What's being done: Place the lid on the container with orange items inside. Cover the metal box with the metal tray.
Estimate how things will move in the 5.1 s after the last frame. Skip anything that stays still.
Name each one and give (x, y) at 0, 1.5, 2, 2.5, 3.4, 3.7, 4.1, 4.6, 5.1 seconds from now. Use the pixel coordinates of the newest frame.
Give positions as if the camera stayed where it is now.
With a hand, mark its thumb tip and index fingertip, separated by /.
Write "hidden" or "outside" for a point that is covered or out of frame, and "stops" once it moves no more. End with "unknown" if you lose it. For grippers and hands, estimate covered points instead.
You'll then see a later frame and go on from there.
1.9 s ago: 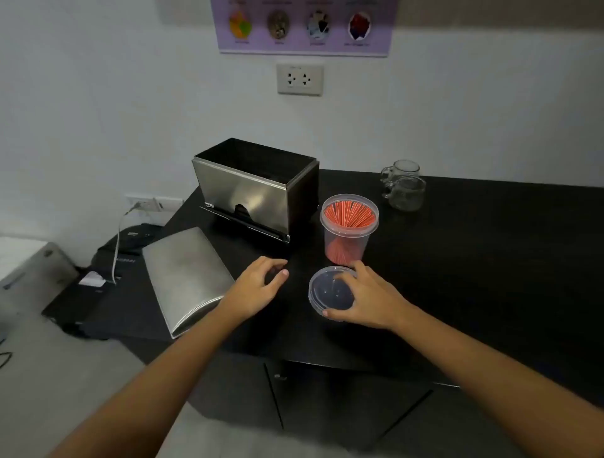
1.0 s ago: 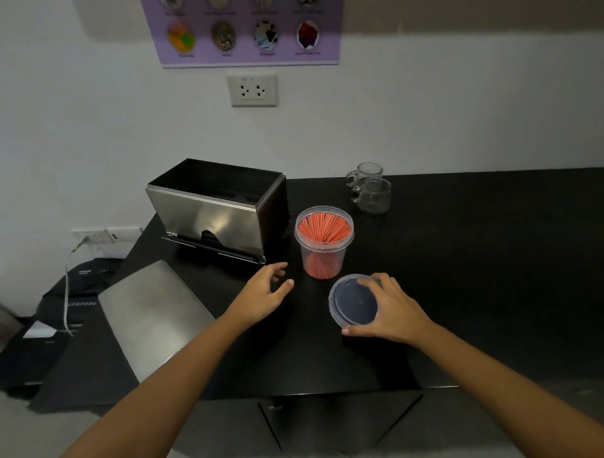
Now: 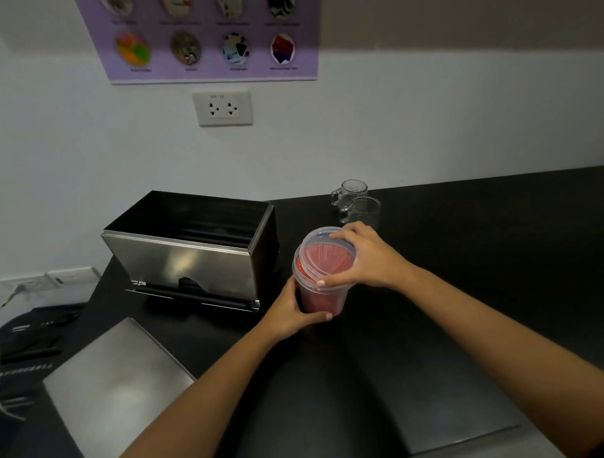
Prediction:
left hand: (332, 317)/(307, 268) (328, 311)/(309, 267) (328, 312)/(308, 267) (327, 313)/(310, 268) (329, 313)/(309, 268) (330, 312)/(310, 269) (328, 312)/(305, 277) (261, 332)/(261, 321) (133, 347)/(141, 337)
right hand: (320, 284)/(327, 234) (308, 286)/(319, 232) (320, 282)/(309, 240) (303, 278)/(315, 233) (323, 293)/(316, 237) (320, 293)/(321, 236) (320, 295)/(318, 231) (281, 270)/(277, 233) (186, 346)/(194, 306)

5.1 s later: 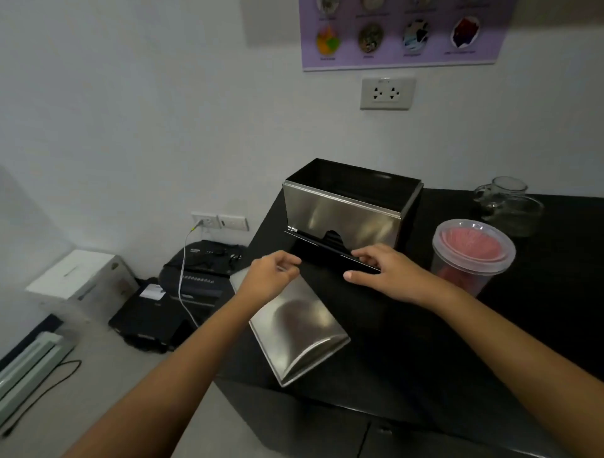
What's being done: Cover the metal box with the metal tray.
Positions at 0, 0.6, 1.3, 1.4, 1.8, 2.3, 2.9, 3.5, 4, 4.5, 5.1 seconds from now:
curved steel tray cover: (291, 323) (279, 313) (281, 309) (281, 308) (286, 303) (286, 302) (268, 259) (302, 216) (342, 175) (344, 163) (348, 177)
left hand: (295, 268)/(300, 263) (264, 276)/(256, 253) (273, 277)/(258, 259) (272, 278)/(257, 260) (272, 281)/(248, 265) (272, 283)/(249, 270) (248, 250)/(241, 232) (270, 198)/(264, 187) (306, 164)/(294, 156) (311, 142)/(301, 144) (325, 151)/(316, 149)
right hand: (343, 273)/(346, 249) (303, 344)/(332, 301) (310, 340)/(337, 316) (311, 340)/(341, 315) (334, 317)/(352, 314) (333, 314)/(354, 302) (326, 261)/(358, 239) (361, 215)/(395, 197) (393, 168)/(406, 157) (391, 157)/(412, 152) (397, 178)/(410, 176)

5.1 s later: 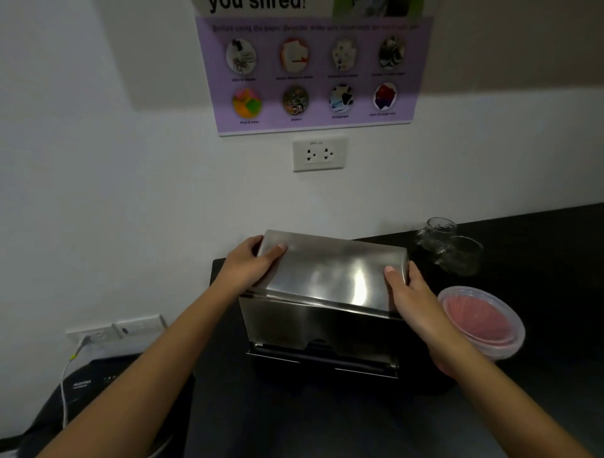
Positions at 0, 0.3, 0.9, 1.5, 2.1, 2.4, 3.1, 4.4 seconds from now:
left hand: (283, 239)/(264, 232) (282, 243)/(263, 234) (282, 244)/(267, 243) (282, 244)/(267, 242) (282, 236)/(281, 248) (282, 237)/(282, 247) (271, 273)/(259, 261) (285, 273)/(264, 244)
right hand: (387, 263)/(391, 253) (386, 265)/(386, 259) (383, 262)/(383, 258) (382, 262)/(384, 256) (397, 245)/(394, 250) (396, 245)/(389, 251) (393, 290)/(401, 275) (419, 281)/(416, 273)

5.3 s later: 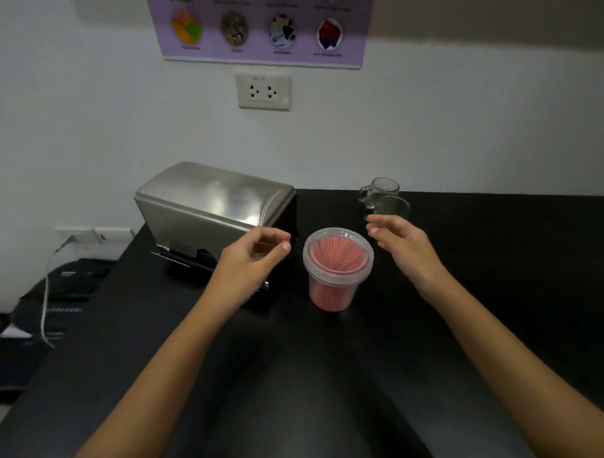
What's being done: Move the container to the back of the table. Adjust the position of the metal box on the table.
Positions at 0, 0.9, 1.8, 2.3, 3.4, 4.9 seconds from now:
clear round plastic lid: (338, 253) (338, 250) (348, 202) (342, 186) (340, 171) (332, 171)
clear container of orange sticks: (335, 279) (335, 273) (346, 224) (341, 207) (337, 191) (335, 191)
left hand: (289, 245)/(292, 237) (341, 297)/(320, 257) (359, 233)/(334, 213) (328, 191)/(323, 191) (326, 173)/(321, 183) (244, 138)/(246, 120)
right hand: (370, 226)/(363, 212) (366, 252)/(362, 242) (369, 200)/(364, 202) (359, 191)/(354, 194) (354, 172)/(354, 183) (327, 148)/(326, 147)

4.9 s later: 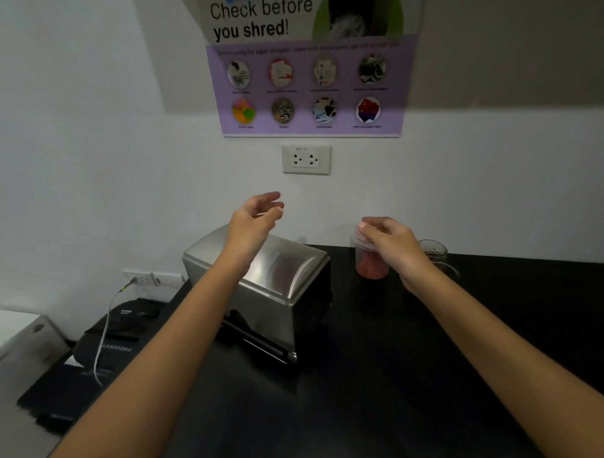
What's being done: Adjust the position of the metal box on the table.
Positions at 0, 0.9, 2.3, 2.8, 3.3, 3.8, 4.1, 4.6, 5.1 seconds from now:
curved steel tray cover: (260, 262) (251, 259) (271, 239) (277, 228) (281, 216) (282, 212) stops
steel dispenser box: (264, 307) (242, 298) (268, 276) (275, 264) (279, 249) (280, 243) stops
left hand: (279, 210)/(281, 194) (198, 243)/(213, 243) (232, 277)/(224, 234) (240, 269)/(237, 236) (245, 254)/(243, 231) (248, 247)/(247, 223) (248, 247)/(247, 222) (248, 246)/(247, 220) (237, 246)/(229, 235)
right hand: (359, 220)/(360, 217) (257, 308)/(320, 260) (296, 288)/(328, 238) (299, 272)/(326, 226) (303, 256)/(329, 214) (304, 249)/(330, 210) (304, 249)/(331, 210) (303, 249)/(330, 209) (305, 247)/(332, 224)

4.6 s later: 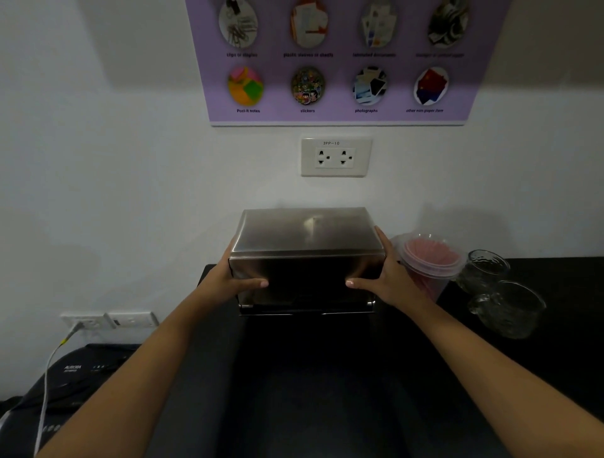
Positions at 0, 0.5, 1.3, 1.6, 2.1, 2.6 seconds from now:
clear round plastic lid: (430, 252) (430, 252) (432, 251) (423, 250) (418, 250) (412, 250)
clear container of orange sticks: (427, 273) (427, 273) (426, 273) (420, 272) (414, 273) (408, 272)
left hand: (265, 285)/(253, 243) (249, 288)/(231, 269) (361, 396)/(308, 351) stops
right hand: (346, 283)/(373, 224) (353, 283)/(378, 244) (470, 268)/(469, 252) (451, 271)/(452, 244) (435, 280)/(434, 255) (428, 281)/(426, 254)

